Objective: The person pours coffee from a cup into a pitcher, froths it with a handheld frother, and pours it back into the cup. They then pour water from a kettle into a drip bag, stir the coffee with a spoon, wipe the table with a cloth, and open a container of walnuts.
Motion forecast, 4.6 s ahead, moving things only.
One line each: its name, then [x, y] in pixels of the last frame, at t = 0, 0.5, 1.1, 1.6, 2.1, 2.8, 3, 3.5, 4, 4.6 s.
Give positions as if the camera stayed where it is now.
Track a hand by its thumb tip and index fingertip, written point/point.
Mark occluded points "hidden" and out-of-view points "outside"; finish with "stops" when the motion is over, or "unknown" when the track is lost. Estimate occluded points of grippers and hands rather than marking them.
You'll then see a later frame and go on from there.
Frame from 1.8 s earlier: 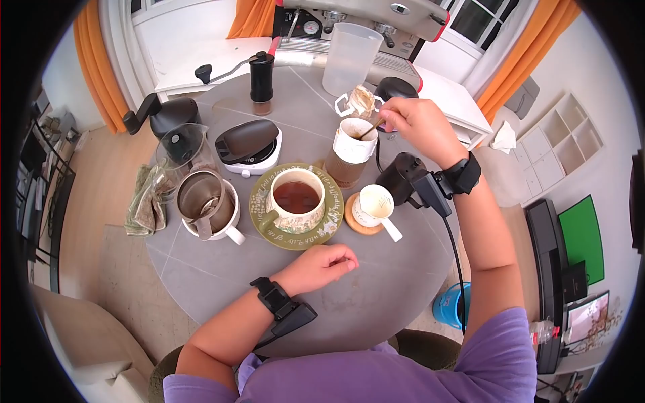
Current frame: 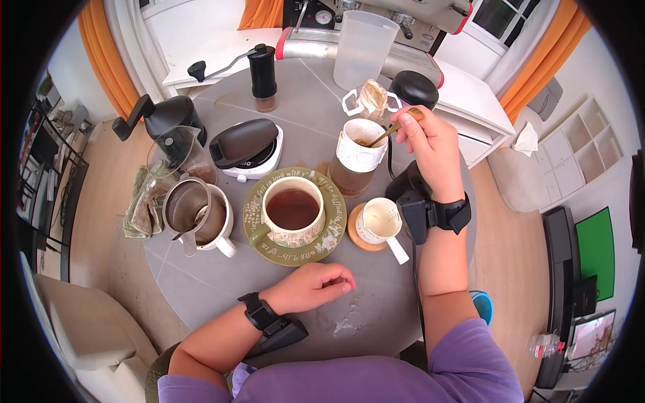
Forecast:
right hand: [405, 115]/[396, 117] [404, 115]/[394, 117] [402, 116]/[392, 117] [395, 126]/[387, 126] [395, 123]/[390, 122] [398, 120]/[391, 121] [399, 118]/[392, 120] [400, 120]/[392, 121] stops

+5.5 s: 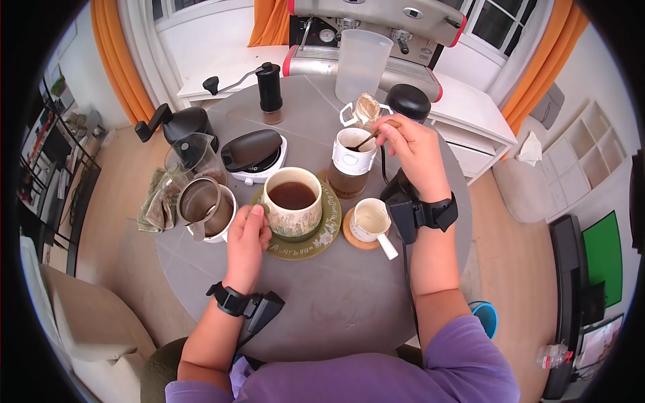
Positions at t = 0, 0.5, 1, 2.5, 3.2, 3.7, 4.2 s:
gold spoon: [371, 137] [377, 136] [371, 145] [392, 129] [391, 131] [373, 138] [372, 135]
floral mug with green handle: [292, 203] [300, 134] [314, 122] [337, 110] [364, 110] [310, 128] [297, 205]
left hand: [257, 205]/[263, 223] [260, 121]/[257, 144] [289, 103]/[280, 125] [340, 108]/[318, 101] [357, 140]/[351, 128] [292, 138]/[278, 145] [261, 206]/[264, 218]
right hand: [383, 127]/[376, 129] [388, 127]/[380, 129] [379, 134]/[376, 136] [404, 120]/[397, 119] [401, 122]/[394, 123] [381, 130]/[376, 129] [380, 126]/[376, 127]

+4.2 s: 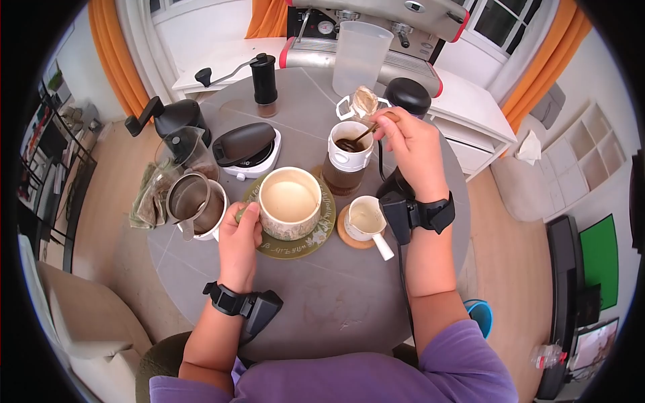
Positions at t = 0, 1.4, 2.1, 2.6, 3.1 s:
left hand: [251, 203]/[255, 216] [255, 216]/[251, 206] [332, 280]/[331, 288] [326, 283]/[326, 284] unknown

